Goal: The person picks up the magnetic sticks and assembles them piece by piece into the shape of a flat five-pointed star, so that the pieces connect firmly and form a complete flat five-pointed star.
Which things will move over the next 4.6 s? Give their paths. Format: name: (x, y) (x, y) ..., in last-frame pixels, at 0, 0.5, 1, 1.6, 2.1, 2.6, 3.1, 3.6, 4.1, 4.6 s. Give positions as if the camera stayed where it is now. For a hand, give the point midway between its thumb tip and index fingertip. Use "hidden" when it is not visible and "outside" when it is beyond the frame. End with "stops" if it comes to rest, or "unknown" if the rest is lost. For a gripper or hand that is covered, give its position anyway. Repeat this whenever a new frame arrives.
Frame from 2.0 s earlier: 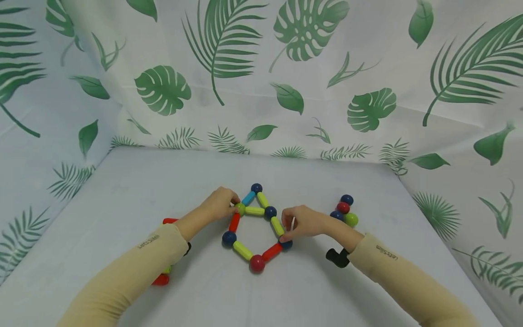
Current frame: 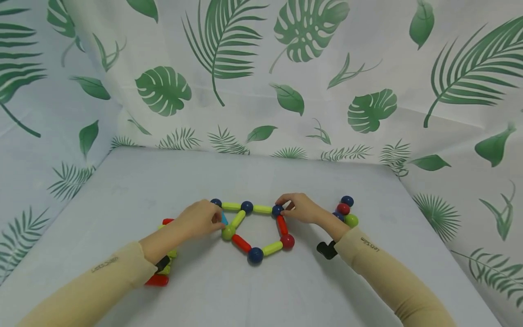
red magnetic stick: (168, 222) (168, 222) (175, 222) (206, 188) (245, 187) (257, 195) (255, 196) (255, 196) (248, 196) (236, 201)
left hand: (231, 226) (194, 213) (179, 222) (208, 189) (249, 188) (260, 196) (259, 199) (245, 200) (228, 213) (226, 235)
right hand: (287, 209) (288, 211) (295, 227) unknown

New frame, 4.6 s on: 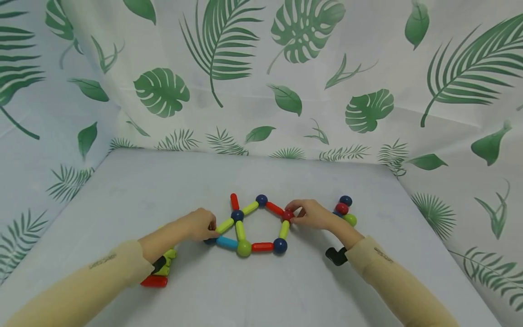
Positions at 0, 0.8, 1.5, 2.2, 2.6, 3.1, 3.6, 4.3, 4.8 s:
lime green magnetic stick: (172, 230) (175, 231) (177, 222) (237, 193) (244, 197) (244, 199) (243, 199) (246, 200) (257, 201)
left hand: (225, 235) (190, 226) (187, 221) (245, 193) (251, 196) (252, 198) (249, 193) (229, 232) (229, 222)
right hand: (296, 216) (293, 213) (293, 213) (294, 213) (294, 213) (293, 213) (293, 213) (295, 222) (297, 238)

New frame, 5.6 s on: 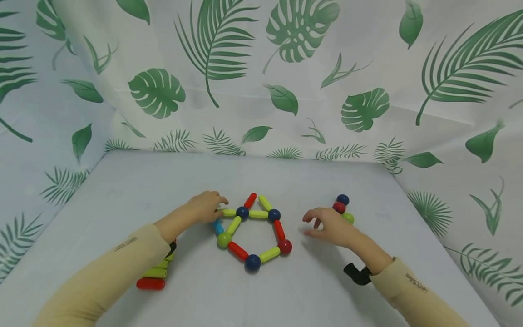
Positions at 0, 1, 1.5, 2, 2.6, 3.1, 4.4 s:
dark blue magnetic ball: hidden (318, 209) (276, 189) (259, 188) stops
left hand: (235, 211) (236, 224) stops
right hand: (313, 228) (324, 210) (284, 188) (267, 186) (266, 189) (266, 192) (294, 229)

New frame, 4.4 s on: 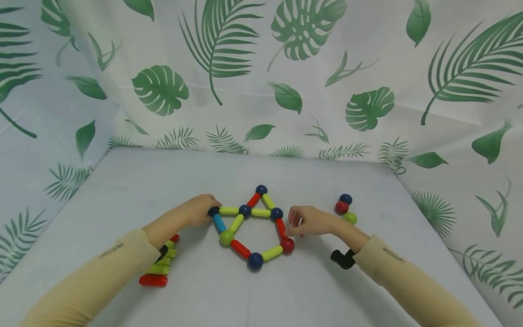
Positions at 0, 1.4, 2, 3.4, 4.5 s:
red magnetic stick: (254, 200) (228, 216) stops
lime green magnetic stick: (268, 202) (237, 204) stops
dark blue magnetic ball: (261, 190) (221, 204) (218, 205) (218, 205) hidden
red magnetic stick: (174, 238) (174, 238) (171, 237) (228, 188) (256, 192)
left hand: (226, 212) (227, 262) (184, 235) (235, 187) (262, 193)
right hand: (297, 228) (293, 212) (291, 212) (294, 235) (294, 237)

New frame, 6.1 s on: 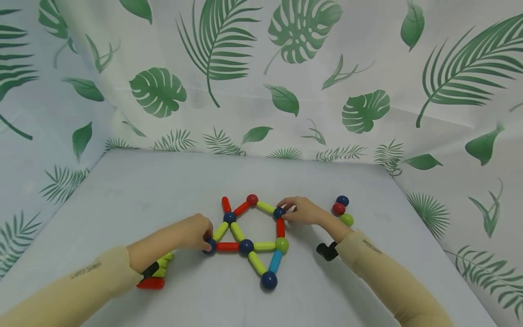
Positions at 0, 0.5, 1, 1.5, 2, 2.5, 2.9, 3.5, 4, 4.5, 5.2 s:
red magnetic stick: (228, 247) (236, 256) (241, 256) stops
lime green magnetic stick: (221, 231) (224, 244) stops
dark blue magnetic ball: (210, 245) (218, 263) (223, 265) stops
red magnetic stick: (226, 204) (218, 215) stops
lime green magnetic stick: (157, 246) (157, 246) (159, 246) (161, 246) (165, 238) (208, 201) (223, 201) (228, 202) stops
left hand: (220, 245) (227, 263) (199, 242) (172, 244) (174, 236) (215, 200) (230, 200) (237, 200) (237, 201) (233, 204) (235, 226)
right hand: (288, 212) (281, 205) (284, 207) (294, 229) stops

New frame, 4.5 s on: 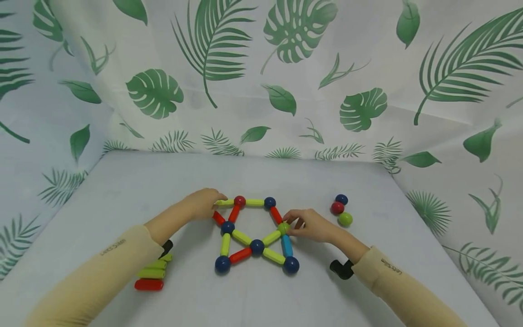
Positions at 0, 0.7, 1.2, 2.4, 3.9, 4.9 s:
red magnetic stick: (240, 256) (240, 256) (237, 257) (223, 224) stops
lime green magnetic stick: (226, 244) (226, 244) (226, 244) (231, 210) (229, 213) (229, 213)
dark blue magnetic ball: (222, 265) (222, 265) (219, 261) (216, 211) stops
red magnetic stick: (219, 219) (221, 216) (222, 215) (256, 200) stops
lime green magnetic stick: (225, 203) (226, 203) (231, 203) (271, 203) stops
red magnetic ball: (337, 208) (337, 208) (337, 208) (337, 208) (333, 206) (266, 190)
left hand: (231, 205) (234, 226) (232, 258) (225, 210) (224, 215) (224, 216)
right hand: (293, 227) (293, 230) (296, 238) (277, 268) (340, 207) (275, 187)

